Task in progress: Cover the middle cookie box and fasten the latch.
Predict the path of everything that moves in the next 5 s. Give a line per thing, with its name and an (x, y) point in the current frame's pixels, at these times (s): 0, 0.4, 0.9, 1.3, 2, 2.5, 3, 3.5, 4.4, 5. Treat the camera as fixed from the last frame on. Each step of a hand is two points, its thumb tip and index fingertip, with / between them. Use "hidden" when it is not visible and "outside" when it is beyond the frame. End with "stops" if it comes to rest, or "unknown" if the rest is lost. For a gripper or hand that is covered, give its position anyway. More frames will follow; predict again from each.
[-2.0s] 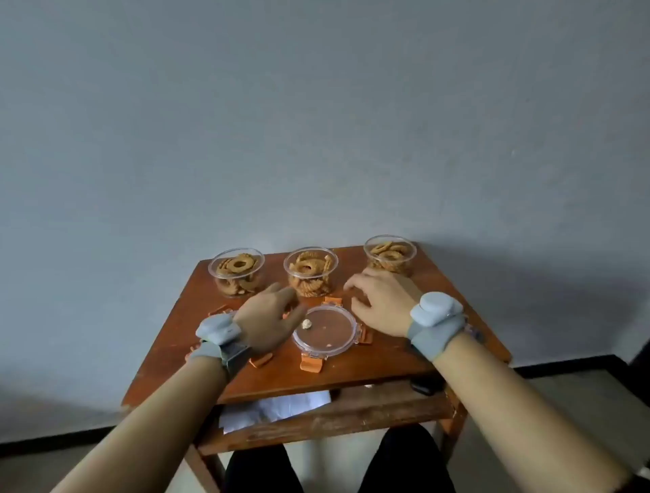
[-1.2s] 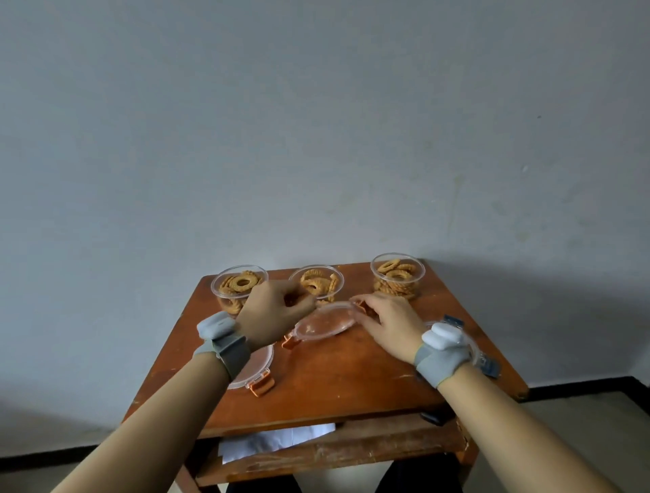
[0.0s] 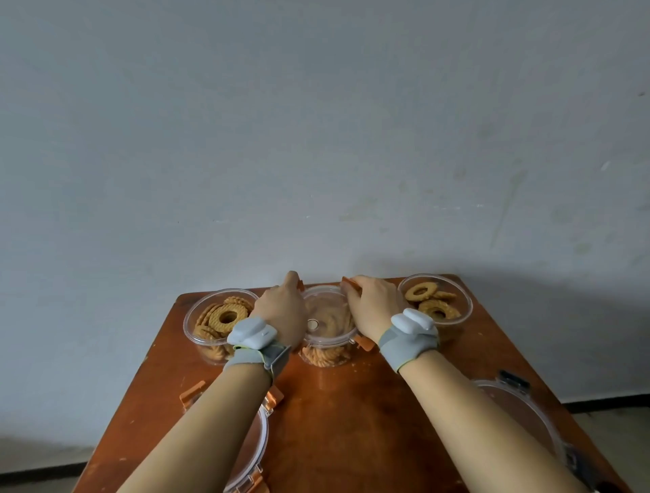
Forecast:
clear round lid with orange latches: (326, 315) (334, 331) (337, 335) (339, 335) (337, 335) (341, 341) (338, 339) (332, 328) (330, 318) (328, 316)
clear round cookie box: (327, 335) (334, 356) (337, 360) (338, 360) (338, 359) (341, 364) (339, 362) (333, 351) (331, 339) (328, 335)
left hand: (290, 291)/(293, 289) (301, 300)/(294, 298) (312, 302)/(298, 321) (310, 301)/(301, 309) (306, 304)/(313, 328) (326, 404)/(318, 318) (323, 395)/(321, 327) (304, 331)/(298, 309) (306, 321)/(295, 305) (377, 351)/(372, 353)
right hand: (347, 278)/(352, 295) (359, 294)/(358, 311) (366, 298)/(376, 298) (360, 300)/(368, 291) (361, 299)/(362, 303) (353, 301)/(354, 311) (357, 299)/(357, 302) (352, 342)/(350, 320) (342, 365)/(355, 307) (499, 372)/(508, 362)

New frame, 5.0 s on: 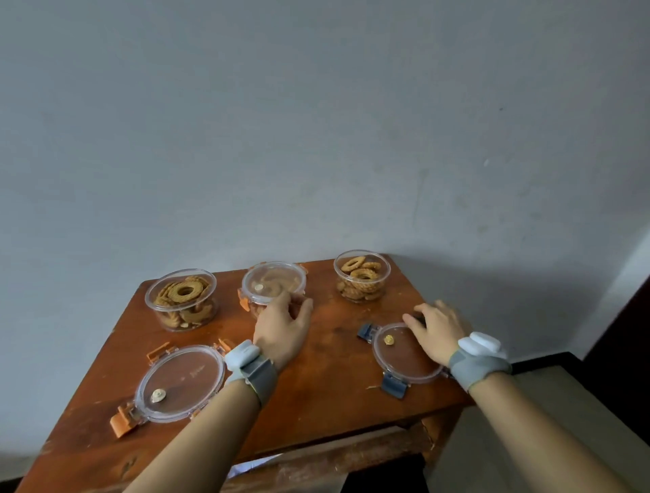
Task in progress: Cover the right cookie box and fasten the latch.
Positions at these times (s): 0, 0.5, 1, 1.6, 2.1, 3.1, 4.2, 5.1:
clear round lid with blue latches: (409, 353) (361, 336) (358, 305) (354, 294) (374, 286) (364, 264) (366, 288) (365, 287)
clear round cookie box: (362, 276) (362, 276) (362, 276) (362, 276) (362, 276) (362, 276) (366, 307) (364, 305)
left hand: (309, 299)/(307, 303) (328, 307)/(323, 316) (349, 312)/(335, 283) (322, 281)/(319, 288) (345, 270)/(341, 252) (349, 253)/(336, 253) (354, 274)/(332, 264) (347, 272)/(336, 263)
right hand: (406, 314)/(416, 309) (389, 301)/(395, 309) (392, 283)/(391, 283) (381, 281)/(374, 289) (392, 273)/(395, 245) (375, 254)/(379, 256) (376, 276)/(390, 253) (377, 274)/(378, 257)

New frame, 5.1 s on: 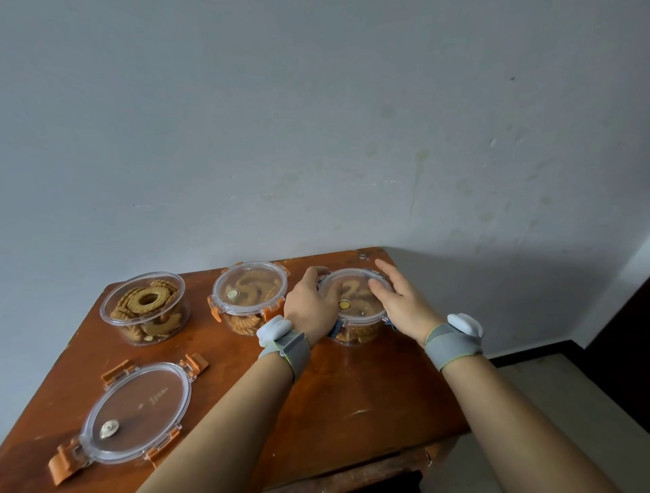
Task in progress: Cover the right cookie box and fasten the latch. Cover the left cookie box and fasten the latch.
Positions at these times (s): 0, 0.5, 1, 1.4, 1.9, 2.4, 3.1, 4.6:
left hand: (337, 277)/(325, 266) (363, 347)/(322, 280) (361, 346)/(312, 277) (361, 345)/(315, 282) (349, 329)/(317, 285) (354, 331)/(318, 285) (322, 311)/(321, 314) (135, 338)/(112, 358)
right hand: (371, 278)/(373, 258) (372, 280)/(358, 269) (372, 279)/(364, 264) (380, 275)/(365, 266) (393, 271)/(360, 273) (398, 272)/(366, 276) (399, 283)/(401, 287) (156, 456)/(175, 405)

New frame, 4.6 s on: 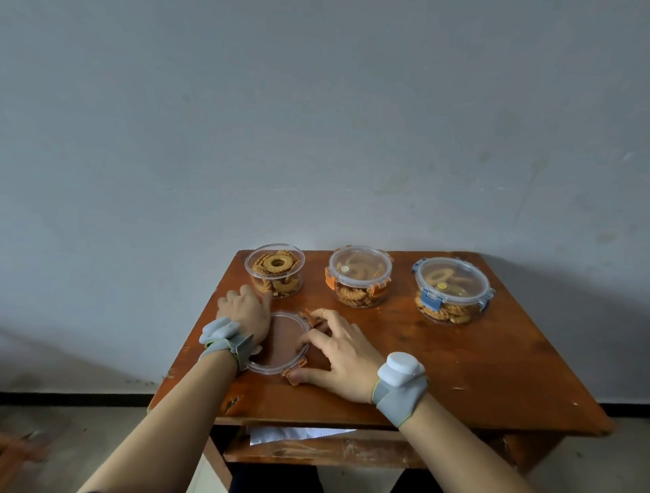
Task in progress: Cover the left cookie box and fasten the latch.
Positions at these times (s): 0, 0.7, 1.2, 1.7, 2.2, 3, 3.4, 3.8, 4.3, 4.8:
clear round lid with orange latches: (274, 343) (285, 294) (280, 257) (270, 256) (274, 262) (281, 281) stops
clear round cookie box: (275, 270) (275, 270) (275, 270) (275, 270) (279, 282) (285, 301) stops
left hand: (267, 288)/(248, 301) (265, 251)/(286, 271) (264, 259)/(257, 241) (260, 252)/(254, 259) (266, 260)/(255, 259) (276, 278)/(251, 260) (274, 280)/(252, 265) (274, 287)/(269, 278) (273, 324)/(257, 279) (274, 322)/(253, 277)
right hand: (291, 373)/(299, 343) (313, 281)/(308, 263) (309, 238)/(313, 225) (286, 243)/(296, 231) (292, 249)/(302, 235) (296, 266)/(312, 251) (302, 265)/(312, 251) (301, 266)/(308, 254) (302, 267)/(301, 254) (306, 268)/(300, 255)

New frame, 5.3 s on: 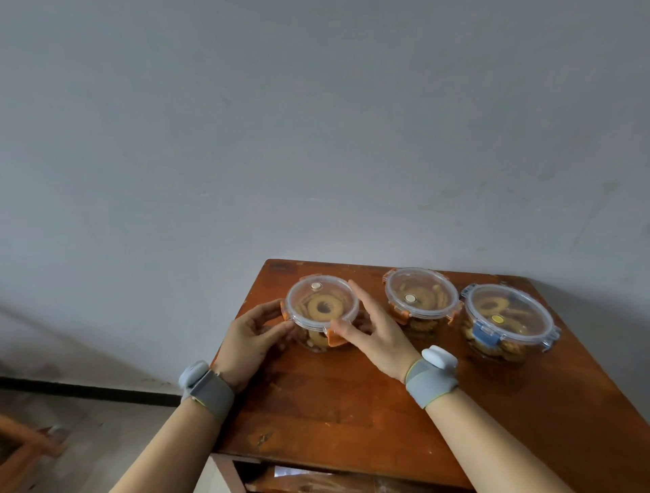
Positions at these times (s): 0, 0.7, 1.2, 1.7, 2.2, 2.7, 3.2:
clear round lid with orange latches: (421, 292) (421, 292) (426, 291) (407, 270) (402, 261) stops
clear round cookie box: (419, 308) (419, 308) (423, 306) (404, 287) (399, 277) stops
clear round lid with blue latches: (509, 312) (509, 312) (509, 312) (509, 312) (509, 312) (512, 304) (476, 265)
clear round cookie box: (504, 330) (504, 330) (504, 330) (504, 330) (504, 330) (508, 322) (473, 281)
clear round lid with orange latches: (322, 302) (323, 299) (314, 285) (326, 274) (332, 256) stops
clear round cookie box: (322, 321) (323, 319) (314, 302) (326, 290) (331, 272) stops
left hand: (295, 325)/(289, 306) (290, 319)/(288, 303) (315, 324)/(294, 291) (330, 305)/(333, 278) (348, 282)/(345, 262) (347, 291)/(343, 258) (344, 298)/(345, 255)
right hand: (333, 319)/(348, 280) (328, 346)/(347, 291) (403, 309)/(403, 300) (402, 305)/(405, 282) (408, 303)/(407, 267) (479, 318)/(481, 291) (447, 276)/(444, 252)

